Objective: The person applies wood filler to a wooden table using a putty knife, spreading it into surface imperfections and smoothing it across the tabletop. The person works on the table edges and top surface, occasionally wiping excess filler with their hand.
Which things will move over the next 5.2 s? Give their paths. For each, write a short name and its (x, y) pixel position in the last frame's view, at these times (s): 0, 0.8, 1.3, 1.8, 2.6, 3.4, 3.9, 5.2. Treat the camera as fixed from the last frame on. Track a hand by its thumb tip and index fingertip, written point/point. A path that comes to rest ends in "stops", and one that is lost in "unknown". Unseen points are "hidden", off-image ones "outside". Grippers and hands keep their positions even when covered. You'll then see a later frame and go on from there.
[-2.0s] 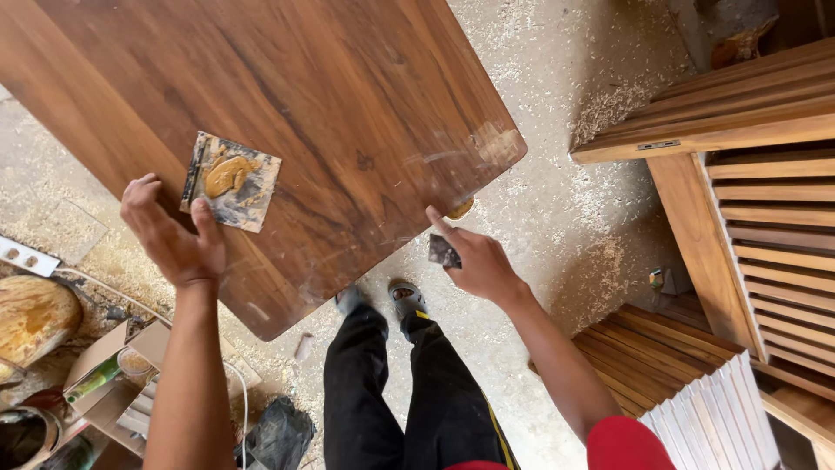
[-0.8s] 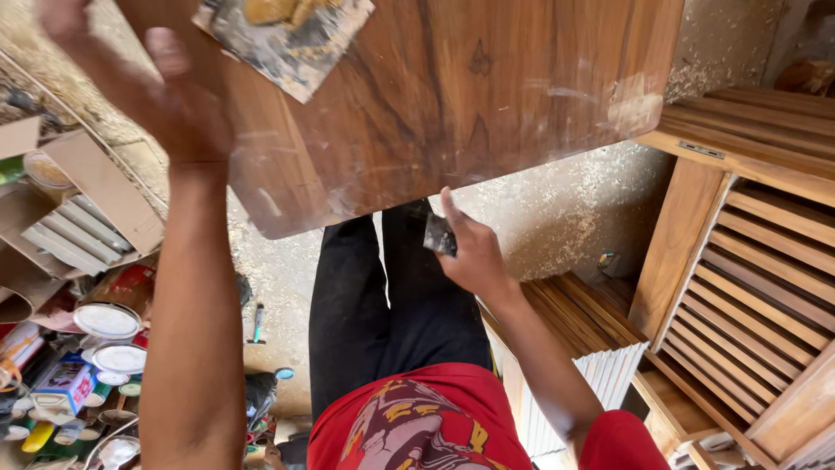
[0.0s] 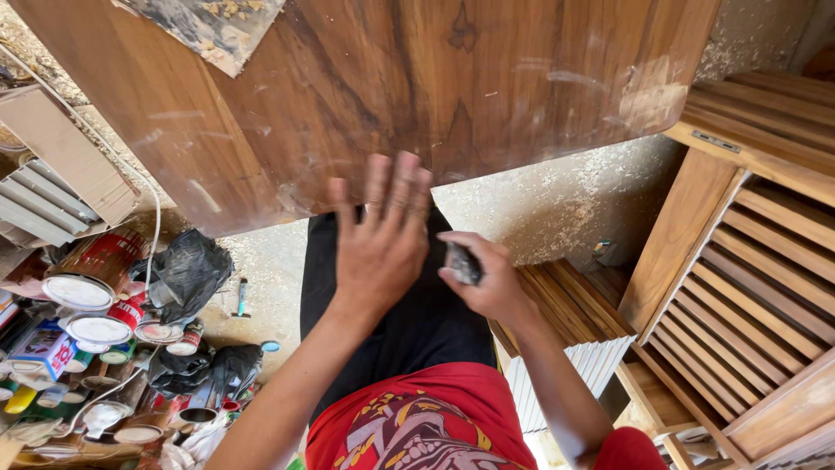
small metal putty scraper: (462, 262) (548, 245) (543, 240) (533, 225) (355, 29) (284, 30) (294, 29) (561, 285)
left hand: (417, 220)/(423, 171) (433, 212)/(443, 178) (449, 250)/(438, 196) (456, 265)/(451, 222) (303, 113)/(227, 44) (278, 76)/outside (278, 76)/outside (454, 293)/(456, 239)
right hand: (442, 271)/(445, 234) (589, 251)/(534, 204) (579, 248)/(528, 202) (583, 234)/(521, 176) (336, 47)/outside (265, 48)/outside (280, 55)/(295, 7) (583, 302)/(571, 272)

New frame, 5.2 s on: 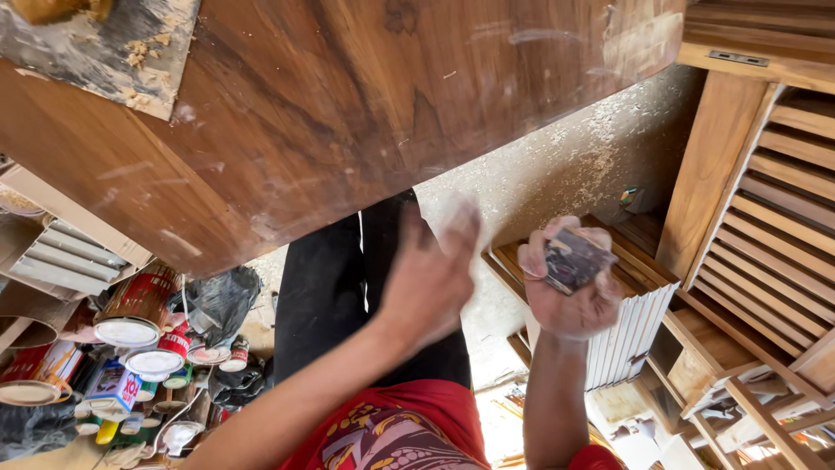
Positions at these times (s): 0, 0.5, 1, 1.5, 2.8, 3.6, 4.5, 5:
small metal putty scraper: (575, 260) (451, 220) (428, 208) (444, 220) (437, 218) (421, 241) (464, 209) (541, 193)
left hand: (467, 283)/(458, 227) (367, 237)/(376, 223) (371, 225)/(369, 176) (378, 223)/(383, 175) (366, 222)/(376, 175) (371, 225)/(382, 173) (373, 211)/(376, 172) (387, 207)/(367, 148)
right hand: (603, 274)/(583, 245) (429, 233)/(445, 204) (409, 220)/(425, 194) (421, 232)/(450, 190) (427, 221)/(413, 177) (419, 244)/(406, 181) (444, 206)/(464, 146) (514, 186)/(566, 135)

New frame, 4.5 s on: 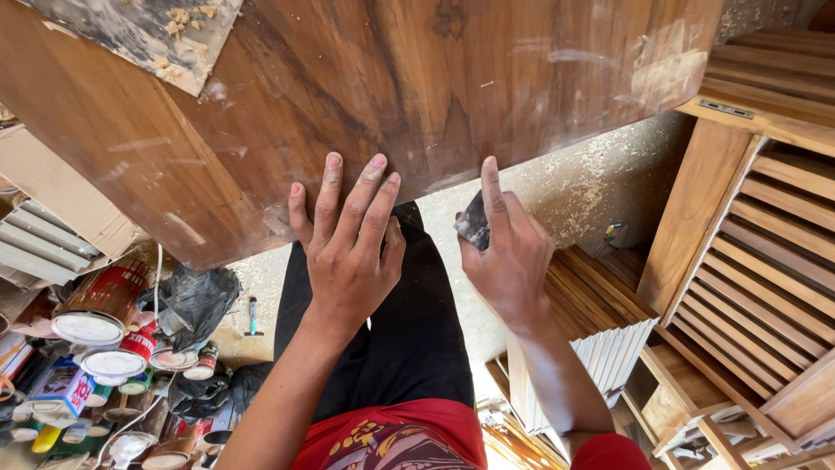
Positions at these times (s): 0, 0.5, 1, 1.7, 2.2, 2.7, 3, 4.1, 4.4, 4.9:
small metal putty scraper: (474, 223) (548, 215) (632, 294) (574, 282) (426, 315) (353, 317) (330, 264) (282, 140) (273, 163) (248, 178)
left hand: (382, 216)/(392, 176) (396, 214)/(385, 152) (468, 217)/(482, 165) (459, 276)/(488, 242) (277, 234)/(196, 162) (213, 205)/(225, 145) (192, 138)/(222, 125) outside unknown
right hand: (452, 219)/(482, 160) (520, 206)/(576, 160) (609, 275)/(651, 241) (547, 279)/(543, 275) (395, 308)/(398, 311) (325, 302)/(332, 301) (308, 228)/(319, 218) (268, 83)/(299, 99) (270, 116)/(293, 130) (259, 142)/(275, 161)

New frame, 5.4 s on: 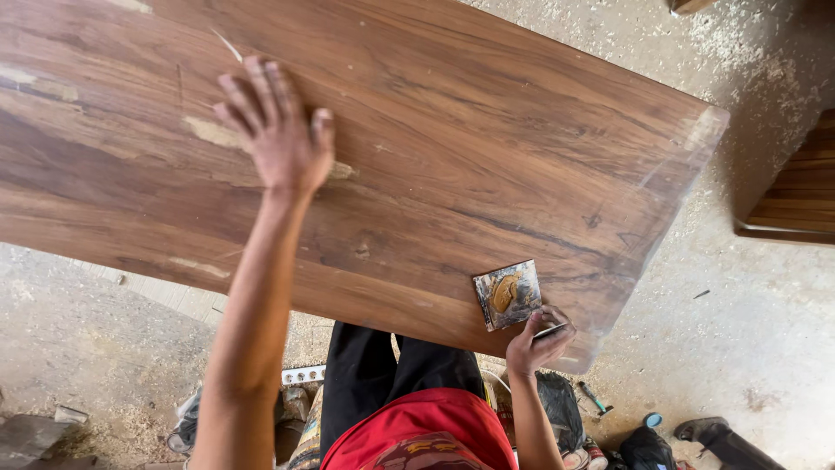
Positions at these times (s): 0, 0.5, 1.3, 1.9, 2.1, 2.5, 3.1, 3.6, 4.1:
small metal putty scraper: (549, 328) (543, 329) (536, 332) (523, 337) (521, 337) (520, 339) (518, 336) stops
left hand: (325, 107)/(279, 64) (505, 200)/(522, 149) (523, 144)/(544, 95) (527, 85)/(531, 42) (542, 15)/outside (551, 168)/(581, 122) (577, 134)/(609, 85) (578, 115)/(593, 90) (578, 109)/(592, 80)
right hand: (541, 311)/(551, 311) (533, 310)/(548, 311) (525, 313)/(543, 314) (513, 319)/(531, 320) (510, 319)/(529, 320) (507, 321)/(526, 321) stops

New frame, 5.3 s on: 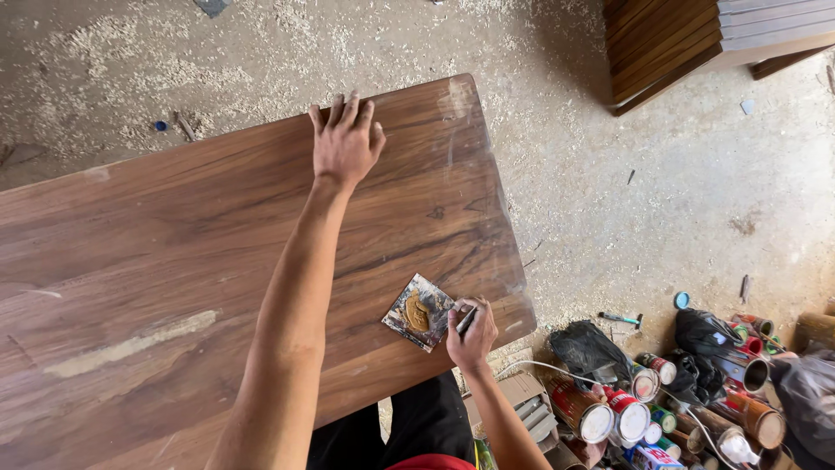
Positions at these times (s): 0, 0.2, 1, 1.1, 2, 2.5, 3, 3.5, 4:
small metal putty scraper: (465, 319) (460, 321) (452, 324) (455, 320) (463, 293) (490, 303) (472, 356) (459, 363) (459, 364)
square plate with ochre wood filler: (419, 312) (419, 312) (419, 312) (419, 312) (422, 317) (414, 327) (420, 367) (428, 378) (424, 379)
left hand: (379, 118)/(370, 94) (371, 120)/(356, 97) (402, 142)/(378, 102) (427, 168)/(419, 133) (399, 307)/(397, 300) (379, 302)/(382, 289) (379, 334)/(390, 309) (388, 340)/(404, 325) (386, 342)/(401, 325)
right hand: (451, 309)/(464, 300) (446, 310)/(459, 302) (434, 314)/(449, 303) (438, 311)/(464, 292) (445, 294)/(442, 287) (474, 304)/(482, 298) (464, 384)/(459, 351) (452, 391)/(443, 360) (448, 392)/(445, 362)

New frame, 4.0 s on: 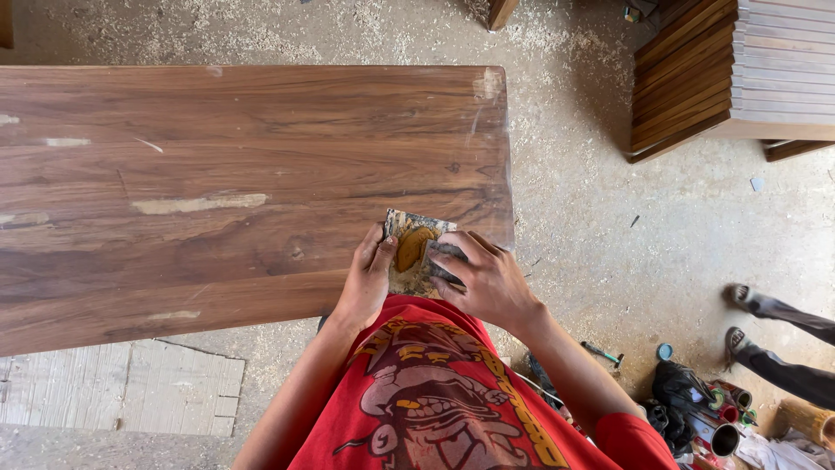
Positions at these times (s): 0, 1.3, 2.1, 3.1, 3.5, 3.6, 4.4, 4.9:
small metal putty scraper: (446, 261) (433, 267) (449, 221) (436, 88) (437, 89) (437, 96) (440, 97) (443, 89)
square plate with ochre wood filler: (419, 252) (410, 258) (365, 203) (352, 183) stops
left hand: (394, 239)/(408, 231) (387, 248)/(399, 246) (345, 192)/(353, 193) (330, 179)/(332, 186) (332, 177)/(338, 187) stops
right hand: (433, 282)/(436, 258) (423, 288)/(427, 267) (458, 199)/(435, 206) (423, 82)/(436, 76) (424, 88)/(436, 84) (426, 95)/(439, 92) (431, 96)/(442, 90) (433, 89)/(445, 90)

